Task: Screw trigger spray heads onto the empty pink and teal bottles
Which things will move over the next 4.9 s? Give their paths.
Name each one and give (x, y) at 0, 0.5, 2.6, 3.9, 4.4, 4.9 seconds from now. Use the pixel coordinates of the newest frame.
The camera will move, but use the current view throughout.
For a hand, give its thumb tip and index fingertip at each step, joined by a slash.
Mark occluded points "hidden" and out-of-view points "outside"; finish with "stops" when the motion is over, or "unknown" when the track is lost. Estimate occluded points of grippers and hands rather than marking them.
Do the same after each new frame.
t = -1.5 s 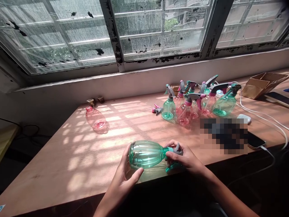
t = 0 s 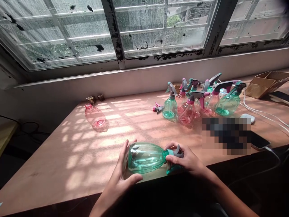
teal spray bottle: (147, 158) (149, 160) (135, 175) (175, 112) stops
clear pink bottle: (95, 116) (95, 116) (95, 116) (95, 116) (92, 117) (121, 151)
pink and gray trigger spray head: (158, 108) (158, 108) (158, 108) (158, 108) (158, 108) (150, 110)
left hand: (141, 171)/(130, 141) (138, 179)/(131, 143) (115, 183)/(122, 151) (174, 127)/(162, 111) (101, 114)/(87, 107) (123, 161)/(111, 148)
right hand: (166, 157)/(166, 151) (168, 155)/(169, 155) (179, 179)/(167, 161) (169, 144)/(169, 134) (154, 130)/(152, 116) (140, 119)/(140, 114)

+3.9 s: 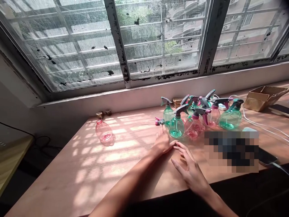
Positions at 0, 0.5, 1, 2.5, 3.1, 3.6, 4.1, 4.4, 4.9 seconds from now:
clear pink bottle: (103, 131) (102, 132) (128, 165) (138, 166) (145, 166) (145, 166) (145, 168) (144, 168) (145, 170)
pink and gray trigger spray head: (160, 122) (160, 122) (155, 125) (192, 161) (170, 163) (172, 165) (173, 166) (173, 165) (177, 165)
left hand: (178, 141)/(166, 126) (111, 129)/(100, 122) (131, 175)/(119, 161) (131, 172)/(125, 155) (139, 173)/(129, 152) (140, 172)/(132, 153) (140, 175)/(132, 155) (138, 174)/(131, 155) (142, 182)/(132, 154)
right hand: (174, 159)/(173, 148) (159, 144)/(157, 130) (145, 133)/(145, 128) (193, 150)/(185, 157) (166, 164)/(165, 160) (168, 165)/(165, 162) (167, 167)/(165, 164) (166, 169)/(165, 163) (170, 165)/(167, 161)

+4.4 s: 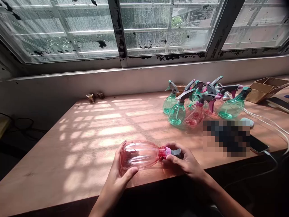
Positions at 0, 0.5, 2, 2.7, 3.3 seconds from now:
clear pink bottle: (140, 155) (142, 158) (147, 160) stops
left hand: (135, 163)/(126, 141) (139, 170)/(127, 141) (146, 181)/(129, 142) (140, 172)/(130, 143) (140, 181)/(129, 146)
right hand: (165, 157)/(163, 150) (170, 153)/(166, 149) (168, 155)/(169, 150) stops

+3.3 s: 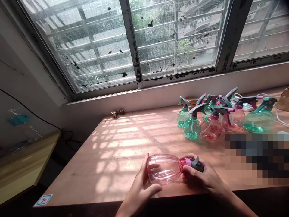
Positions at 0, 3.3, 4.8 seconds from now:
left hand: (160, 186)/(149, 154) (153, 186)/(148, 153) (159, 184)/(149, 153)

